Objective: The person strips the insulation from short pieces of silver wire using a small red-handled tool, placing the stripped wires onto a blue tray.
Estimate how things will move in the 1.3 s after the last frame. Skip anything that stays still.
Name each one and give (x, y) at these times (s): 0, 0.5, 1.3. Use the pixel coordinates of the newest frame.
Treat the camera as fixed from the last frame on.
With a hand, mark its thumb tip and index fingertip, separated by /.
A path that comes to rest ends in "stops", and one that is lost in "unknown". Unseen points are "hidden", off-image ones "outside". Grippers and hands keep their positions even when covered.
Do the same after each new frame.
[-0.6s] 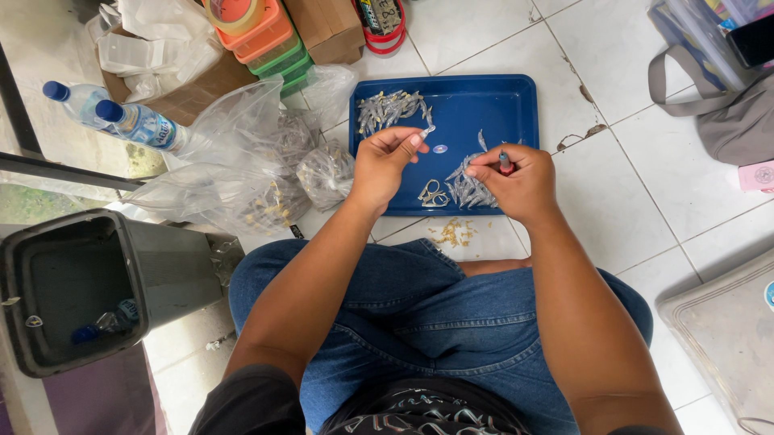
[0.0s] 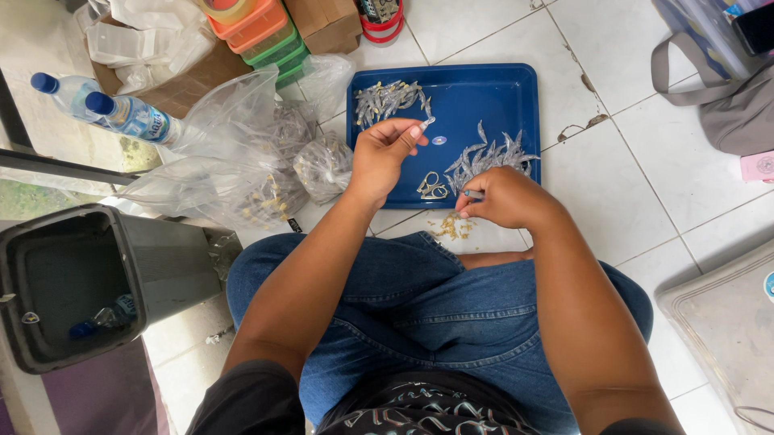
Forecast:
small silver wire piece: (427, 123) (429, 126) (452, 150)
small red-handled tool: (474, 195) (471, 201) (490, 160)
left hand: (420, 126)/(425, 124) (424, 130)/(428, 127) (445, 147)/(449, 151)
right hand: (467, 218)/(462, 214) (475, 213)/(458, 209) (453, 165)/(455, 144)

